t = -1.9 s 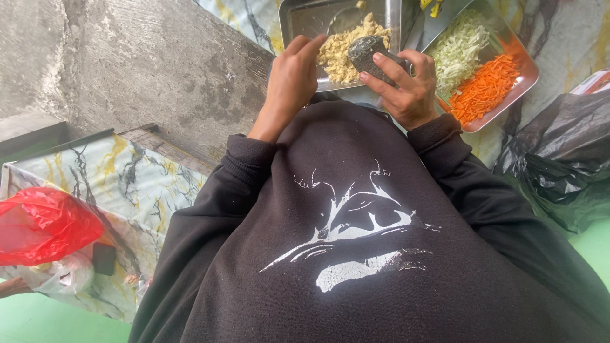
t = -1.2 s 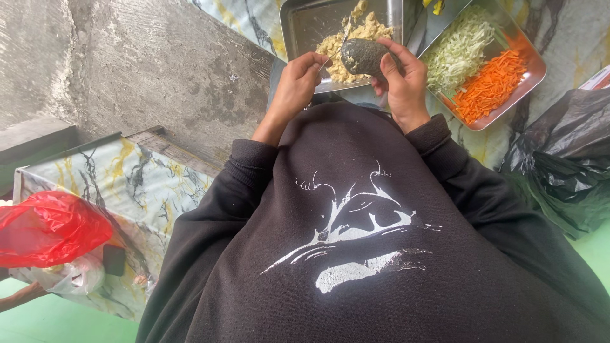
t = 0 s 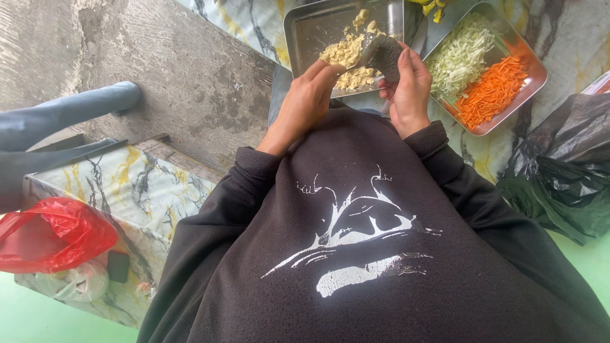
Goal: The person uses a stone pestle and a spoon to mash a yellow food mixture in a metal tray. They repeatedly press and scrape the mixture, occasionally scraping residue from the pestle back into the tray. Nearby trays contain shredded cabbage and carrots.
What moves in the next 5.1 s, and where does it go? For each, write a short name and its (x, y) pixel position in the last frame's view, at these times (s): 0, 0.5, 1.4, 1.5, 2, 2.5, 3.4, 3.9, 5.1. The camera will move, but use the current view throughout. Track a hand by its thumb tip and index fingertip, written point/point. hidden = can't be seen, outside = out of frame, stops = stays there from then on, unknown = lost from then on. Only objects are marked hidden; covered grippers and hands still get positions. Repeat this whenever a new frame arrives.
dark stone pestle: (385, 55) (385, 51) (379, 53) (380, 52) (383, 53) (370, 65) (395, 49) (403, 54) (376, 59)
metal spoon: (365, 54) (364, 57) (342, 30) (345, 29) (347, 32) (351, 32) (359, 50) (362, 71) (352, 40)
left hand: (331, 79)/(342, 67) (327, 76)/(339, 59) (322, 64)/(326, 46) (320, 66)/(327, 48) (324, 70)/(329, 52) (327, 68)/(330, 57) (331, 78)/(335, 65) (319, 88)/(333, 77) (339, 75)/(338, 78)
right hand: (406, 51)/(394, 43) (406, 52)/(397, 44) (400, 55)/(395, 44) (401, 55)/(395, 42) (409, 55)/(390, 46) (396, 61)/(369, 66) (414, 53)/(389, 59) (416, 55)/(398, 64) (405, 54)/(371, 53)

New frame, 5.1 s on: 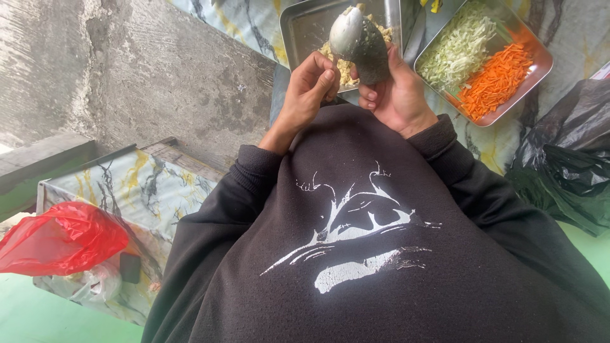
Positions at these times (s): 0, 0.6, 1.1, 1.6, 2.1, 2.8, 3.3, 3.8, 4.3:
dark stone pestle: (368, 51) (386, 34) (375, 48) (375, 52) (374, 56) (371, 59) (386, 54) (391, 58) (371, 58)
metal spoon: (344, 33) (340, 37) (342, 26) (335, 34) (335, 34) (347, 47) (338, 44) (340, 33) (350, 12)
left hand: (332, 69)/(332, 72) (326, 71)/(325, 75) (321, 51)/(320, 53) (318, 62)/(315, 61) (316, 60)/(313, 58) (325, 68)/(328, 72) (317, 65)/(319, 70) (315, 53)/(317, 40) (324, 52)/(329, 31)
right hand: (397, 44)/(363, 45) (418, 34)/(380, 47) (406, 45)/(384, 49) (404, 50)/(385, 56) (402, 52)/(383, 59) (399, 53)/(379, 53) (415, 46)/(386, 58) (424, 47)/(393, 49) (402, 53)/(382, 46)

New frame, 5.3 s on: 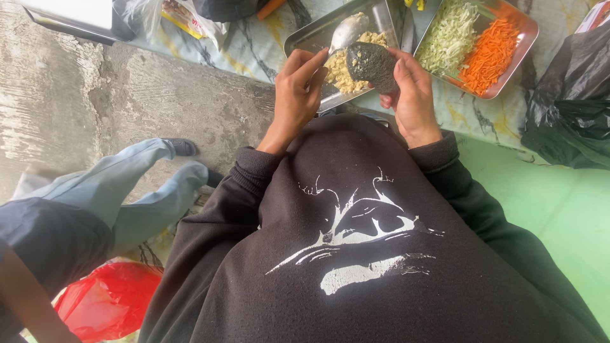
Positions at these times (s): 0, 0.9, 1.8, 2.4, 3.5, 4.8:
dark stone pestle: (372, 65) (387, 79) (411, 94) (416, 96) (417, 83) (326, 53)
metal spoon: (344, 33) (339, 60) (328, 64) (341, 56) (322, 74) (308, 58)
left hand: (325, 70)/(329, 50) (318, 85)/(321, 74) (302, 79)/(303, 74) (310, 74)/(309, 73) (298, 87)/(301, 90) (291, 71)/(298, 66)
right hand: (400, 60)/(382, 50) (414, 82)/(397, 73) (435, 104)/(410, 101) (442, 106)/(416, 101) (444, 89)/(419, 86) (329, 62)/(331, 42)

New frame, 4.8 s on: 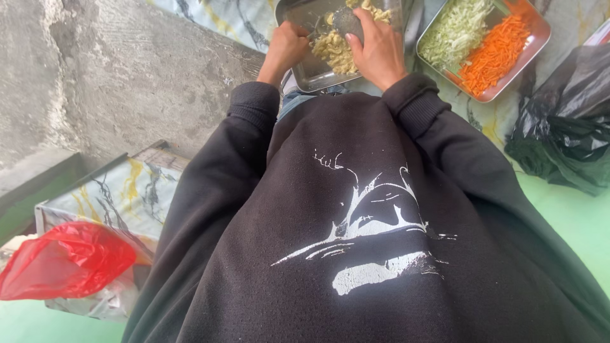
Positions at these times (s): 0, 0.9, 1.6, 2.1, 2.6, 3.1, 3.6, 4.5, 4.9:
dark stone pestle: (349, 24) (331, 21) (332, 21) (353, 14) (339, 26) (339, 27) (331, 28) (345, 17) (331, 23)
right hand: (350, 35)/(357, 12) (335, 32)/(337, 4) (336, 33)/(339, 7) (356, 9)/outside (343, 38)/(342, 14) (343, 29)/(341, 8) (336, 40)/(331, 17) (353, 24)/(349, 2) (340, 30)/(338, 8)

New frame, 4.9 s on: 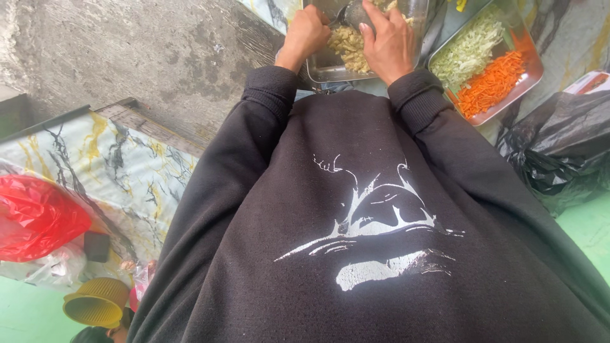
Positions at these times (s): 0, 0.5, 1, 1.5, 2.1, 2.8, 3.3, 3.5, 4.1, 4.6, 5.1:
dark stone pestle: (358, 15) (358, 12) (374, 22) (406, 53) (413, 69) (376, 38) (382, 31) (379, 14) (363, 8) (359, 9) outside
metal spoon: (339, 17) (340, 15) (346, 16) (357, 9) (360, 15) (347, 36) (344, 35) (341, 15) (338, 14) (335, 18) (344, 15)
left hand: (321, 26)/(326, 21) (321, 27)/(326, 22) (322, 25)/(328, 20) (334, 13)/(337, 9) (339, 25)/(345, 24) (327, 48)/(333, 49) (326, 41)/(329, 43) (318, 24)/(324, 22) stops
right hand: (366, 26)/(370, 2) (360, 23)/outside (375, 20)/(380, 0) (422, 54)/(419, 42) (424, 75)/(426, 60) (380, 47)/(384, 25) (389, 40)/(394, 18) (387, 25)/(393, 1) (367, 20)/outside (368, 13)/outside outside

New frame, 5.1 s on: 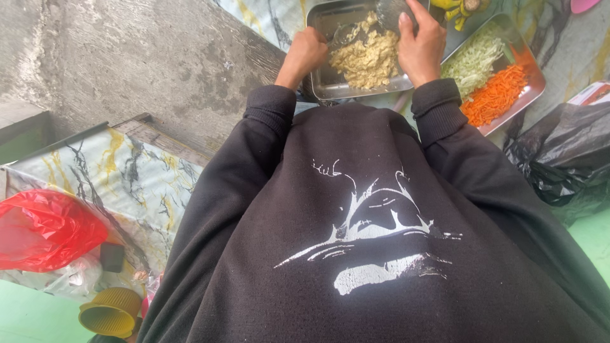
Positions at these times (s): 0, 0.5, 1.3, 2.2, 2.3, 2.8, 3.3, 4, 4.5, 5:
dark stone pestle: (392, 13) (379, 20) (375, 23) (352, 33) (358, 30) (352, 30) (367, 25) (353, 27) (361, 25) (370, 30)
left hand: (318, 44)/(325, 43) (319, 46)/(325, 43) (318, 46)/(325, 45) (317, 47)/(326, 45) (318, 47)/(326, 45) (317, 46)/(325, 44) (317, 48)/(324, 41) (317, 49)/(318, 43) stops
right hand: (401, 14)/outside (387, 22)/(390, 3) (373, 36)/(373, 18) (352, 44)/(356, 15) (356, 43)/(362, 14) (351, 41)/(356, 15) (365, 40)/(372, 11) (350, 44)/(354, 19) (358, 43)/(360, 18) (372, 40)/(378, 14)

